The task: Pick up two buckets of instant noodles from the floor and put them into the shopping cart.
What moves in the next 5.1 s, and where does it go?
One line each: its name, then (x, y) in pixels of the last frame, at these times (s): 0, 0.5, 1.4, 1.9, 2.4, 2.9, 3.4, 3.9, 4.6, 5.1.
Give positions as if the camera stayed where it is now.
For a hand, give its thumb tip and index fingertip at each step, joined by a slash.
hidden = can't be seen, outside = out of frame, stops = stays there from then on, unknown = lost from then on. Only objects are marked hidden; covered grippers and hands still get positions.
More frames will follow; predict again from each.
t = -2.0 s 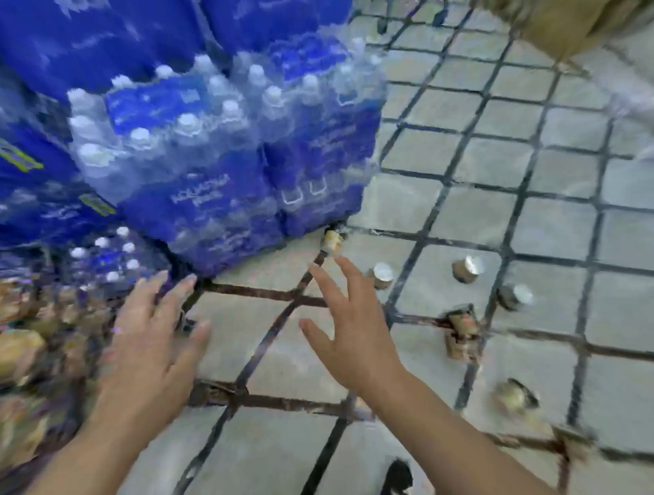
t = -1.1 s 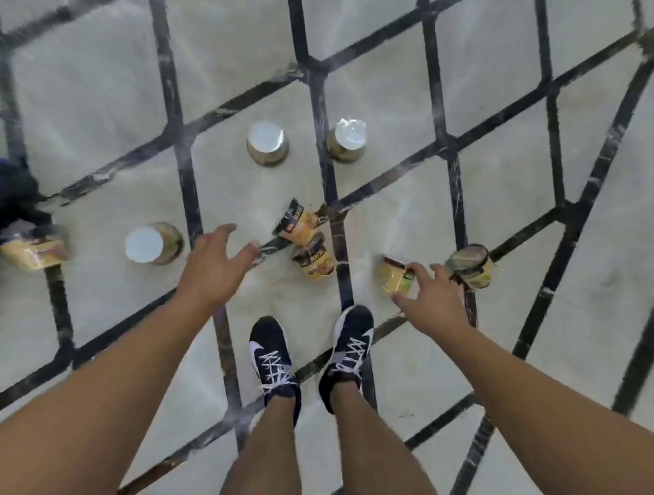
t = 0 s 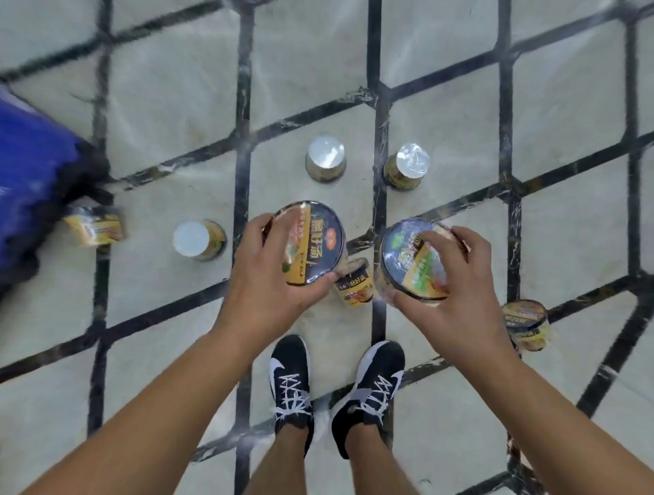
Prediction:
yellow instant noodle cup, colorful lid: (199, 240) (199, 240) (199, 240) (199, 240) (199, 240) (199, 240) (199, 240) (184, 232) (140, 260) hidden
instant noodle cup, dark and orange lid: (355, 282) (355, 282) (355, 282) (355, 282) (355, 282) (355, 282) (355, 282) (350, 279) (250, 277) hidden

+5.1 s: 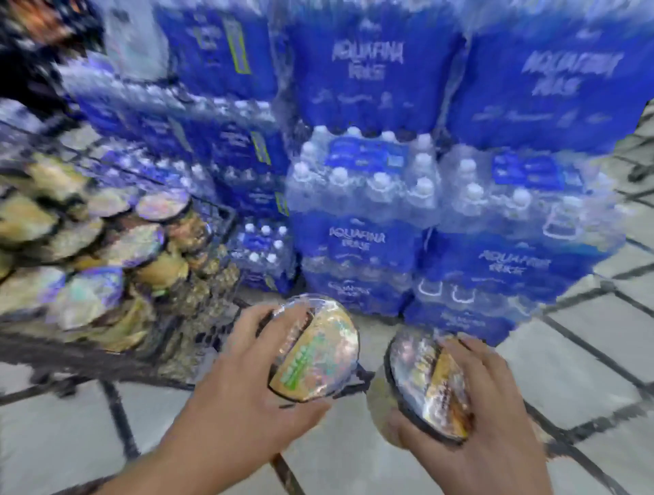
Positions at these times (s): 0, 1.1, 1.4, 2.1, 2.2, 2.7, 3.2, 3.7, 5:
yellow instant noodle cup, colorful lid: (315, 349) (79, 162) hidden hidden hidden hidden hidden hidden outside
instant noodle cup, dark and orange lid: (425, 388) (133, 176) (142, 173) stops
yellow instant noodle cup, dark rim: outside outside outside outside outside outside outside outside (48, 211)
left hand: (335, 419)/(323, 315) (82, 173)/(67, 157) (93, 132)/(100, 118) outside outside outside outside outside/(651, 490) outside
right hand: (392, 428)/(429, 342) (101, 197)/(125, 153) (141, 187)/(176, 150) outside outside outside outside outside (32, 251)/(56, 186)

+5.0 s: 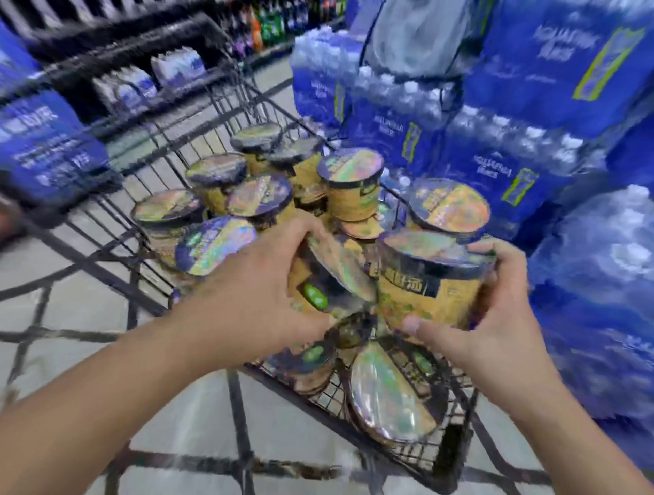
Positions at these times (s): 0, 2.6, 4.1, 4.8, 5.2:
yellow instant noodle cup, green label: (329, 278) hidden hidden (309, 234) (309, 234)
yellow instant noodle cup, dark rim: (431, 281) hidden hidden (418, 281) (418, 281)
yellow instant noodle cup, navy lid: hidden outside hidden outside (264, 330)
yellow instant noodle cup, navy lid: outside outside hidden outside (427, 401)
left hand: (339, 326)/(332, 242) outside unknown
right hand: (406, 333)/(464, 257) outside unknown

